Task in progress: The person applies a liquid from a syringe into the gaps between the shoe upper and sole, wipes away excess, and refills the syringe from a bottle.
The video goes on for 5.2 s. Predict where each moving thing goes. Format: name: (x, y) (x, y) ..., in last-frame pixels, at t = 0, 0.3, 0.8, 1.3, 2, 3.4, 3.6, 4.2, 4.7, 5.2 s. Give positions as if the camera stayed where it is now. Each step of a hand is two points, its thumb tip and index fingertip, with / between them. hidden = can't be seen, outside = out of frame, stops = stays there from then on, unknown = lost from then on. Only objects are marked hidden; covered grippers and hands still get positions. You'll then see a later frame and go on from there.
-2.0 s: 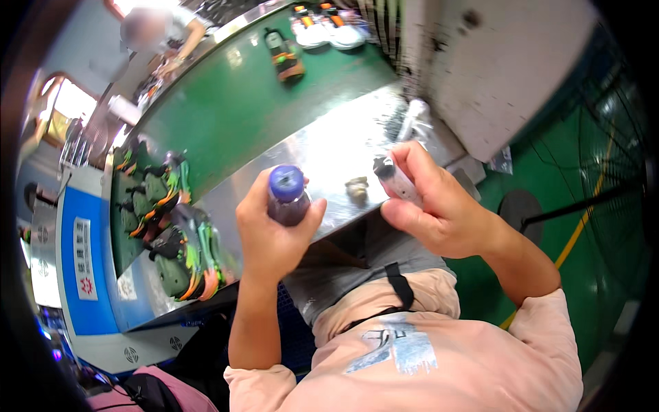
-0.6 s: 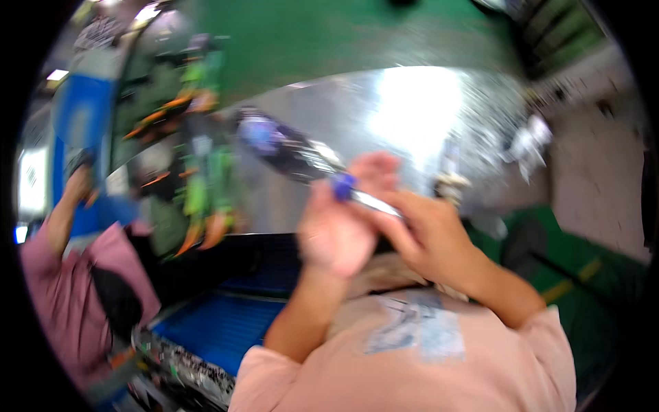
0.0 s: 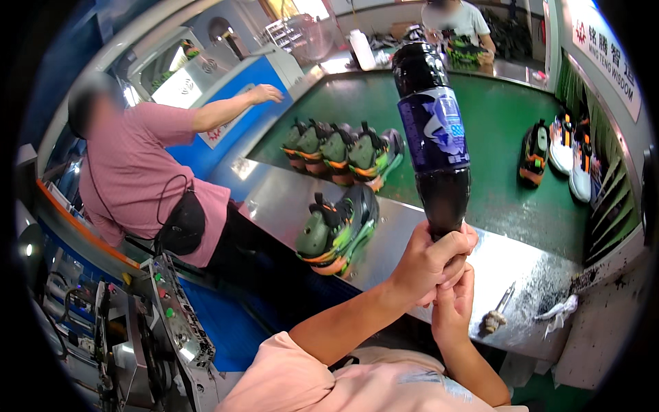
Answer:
dark plastic bottle with blue cap: (433, 139) (393, 95) (353, 78) (352, 75) (338, 71) (333, 60) (352, 60) (467, 218) stops
syringe for black liquid: (439, 279) (434, 253) (406, 251) (404, 252) (395, 247) (392, 242) (405, 239) (548, 190) (537, 180) (497, 220)
left hand: (469, 239)/(467, 238) (437, 182)/(435, 179) (395, 158)/(397, 147) (380, 138)/(389, 131) (357, 111)/(352, 112) (348, 105)/(342, 110) (371, 120)/(379, 117) (401, 144)/(440, 119) (382, 186)/(466, 192) (435, 255)/(421, 214)
right hand: (444, 278)/(443, 266) (429, 267)/(425, 274) (401, 277)/(401, 277) (401, 287)/(400, 287) (402, 304)/(403, 302) (410, 301)/(405, 280) (398, 255)/(395, 230) (529, 207)/(533, 188) (512, 194)/(518, 185) (465, 242)/(476, 225)

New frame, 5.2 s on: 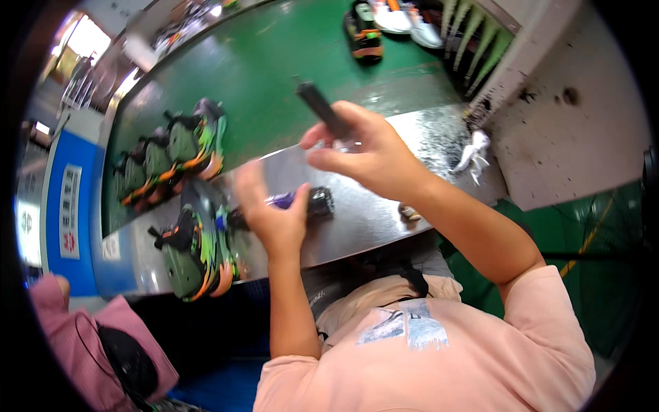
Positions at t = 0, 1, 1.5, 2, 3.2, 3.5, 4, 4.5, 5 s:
dark plastic bottle with blue cap: (283, 206) (466, 203) (500, 237) (463, 224) (531, 212) hidden hidden hidden hidden
syringe for black liquid: (329, 116) (505, 159) (512, 235) (469, 225) (482, 193) (447, 176) (419, 165) (444, 225) (485, 206)
crumpled white cloth: (474, 153) hidden hidden hidden (454, 129) (444, 152) (400, 136) (454, 185) (483, 142)
left hand: (303, 183)/(263, 160) (451, 232)/(433, 166) (511, 69)/outside unknown
right hand: (312, 157)/(313, 134) (466, 197)/(475, 151) (500, 233)/(513, 228) (462, 225)/(473, 223) (472, 199)/(474, 193) (445, 186)/(446, 179) (419, 179)/(422, 182) (444, 246)/(446, 255) (479, 215)/(477, 220)

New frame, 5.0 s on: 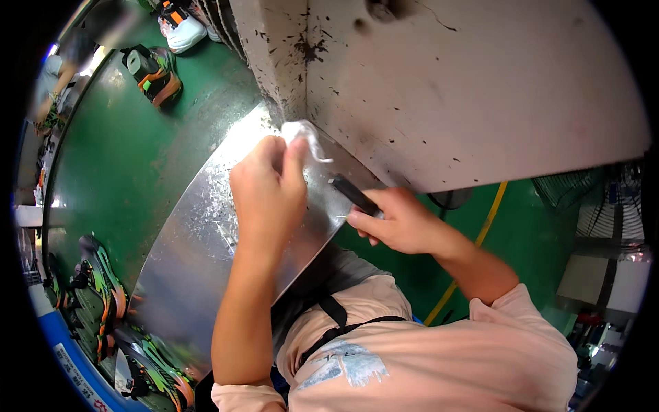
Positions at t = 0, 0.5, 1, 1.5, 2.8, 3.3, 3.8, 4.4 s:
syringe for black liquid: (357, 197) (348, 192) (248, 248) (291, 259) (237, 103) (168, 113) (161, 96) (152, 103)
crumpled white cloth: (301, 136) (368, 153) stops
small yellow needle tip: hidden (313, 211) (177, 251) hidden (219, 27) (144, 55) (125, 21) (108, 23)
black, green and orange sneaker: (154, 371) (154, 371) (154, 371) (154, 371) (154, 371) (171, 384) (176, 335) (187, 335)
left hand: (299, 139)/(287, 158) (302, 215)/(307, 193) (161, 260)/(171, 245) (222, 271)/(239, 248) (119, 263)/(89, 247) (176, 357)/(144, 345) (190, 312)/(165, 285) (195, 304)/(166, 275)
right hand: (350, 214)/(356, 216) (324, 208)/(320, 223) (266, 266)/(251, 244) (298, 259)/(297, 277) (250, 99)/(212, 118) (184, 124)/(165, 145) (179, 93)/(159, 135) (175, 107)/(155, 154)

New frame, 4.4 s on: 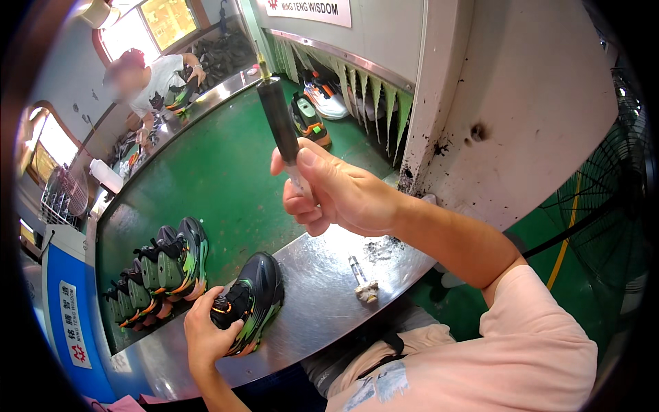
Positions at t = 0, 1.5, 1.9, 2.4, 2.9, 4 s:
syringe for black liquid: (283, 134) (302, 196) (306, 213) (320, 222) (425, 222) (452, 204)
small yellow needle tip: (263, 68) (282, 172) (287, 202) (303, 208) hidden hidden
black, green and orange sneaker: (250, 303) (257, 300) (256, 299) (253, 308) (258, 305) (331, 338)
left hand: (238, 324)/(220, 290) (242, 324)/(224, 290) (244, 324)/(226, 291) (241, 330)/(220, 293) (229, 361)/(213, 336) (307, 373)/(310, 370)
right hand: (302, 140)/(271, 171) (316, 213)/(293, 205) (317, 228)/(297, 213) (333, 238)/(316, 230) (436, 229)/(445, 217) (477, 201)/(451, 189)

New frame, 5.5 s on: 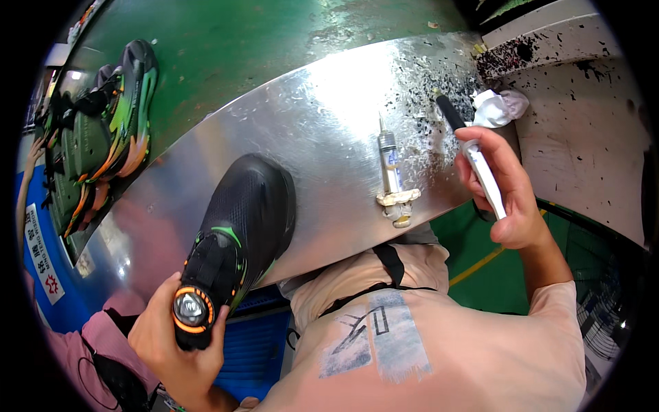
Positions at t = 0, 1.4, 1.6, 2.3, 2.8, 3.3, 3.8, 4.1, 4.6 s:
syringe for black liquid: (470, 152) (377, 156) (364, 147) (337, 208) (291, 243) (289, 286) (305, 308) (487, 158) (461, 164)
small yellow needle tip: (437, 93) (276, 167) (273, 164) (252, 172) (207, 172) (219, 221) (248, 241) (424, 58) (454, 96)
black, green and orange sneaker: (237, 242) (253, 259) (257, 262) (238, 256) (236, 242) (233, 232) (233, 234) (208, 220) (214, 228)
left hand: (214, 314)/(177, 282) (248, 342)/(198, 320) (248, 345)/(202, 324) (210, 340)/(171, 305) (223, 323)/(179, 300) (223, 298)/(189, 285) (206, 283)/(178, 274) (155, 243)/(149, 234) (155, 254)/(164, 233)
right hand: (505, 232)/(458, 135) (566, 122)/(373, 137) (557, 99)/(368, 133) (573, 267)/(372, 218) (459, 385)/(341, 246) outside/(322, 284) outside/(327, 333) (526, 340)/(486, 133) (455, 233)/(463, 147)

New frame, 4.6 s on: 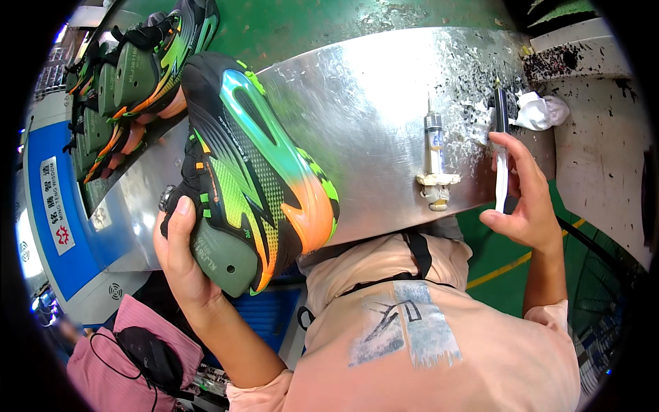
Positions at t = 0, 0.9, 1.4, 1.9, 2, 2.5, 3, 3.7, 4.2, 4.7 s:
syringe for black liquid: (501, 144) (498, 116) stops
small yellow needle tip: (497, 81) (516, 64) stops
black, green and orange sneaker: (249, 180) (253, 166) (254, 216) (263, 211) (263, 210) (271, 211) (280, 228) (284, 223) (286, 219) (291, 213)
clear syringe with taped grip: (435, 157) (409, 145) (465, 179) (263, 170) (273, 166) (284, 193) (411, 216) (338, 207) (331, 231) (335, 243)
left hand: (181, 198)/(195, 181) (231, 222)/(214, 164) (268, 267)/(268, 262) (310, 274)/(304, 277) (318, 277)/(312, 280) (325, 288)/(321, 292) (305, 296)/(306, 297) (308, 292)/(307, 291) (321, 291)/(320, 293) (338, 292)/(338, 294)
right hand: (488, 217)/(500, 136) (407, 205)/(405, 134) (457, 247)/(470, 178) (331, 25)/(252, 166) (373, 8)/(250, 163) (303, 185)/(311, 185) (562, 191)/(419, 211) outside/(332, 184) (232, 152)/(342, 142) (211, 177)/(362, 127)

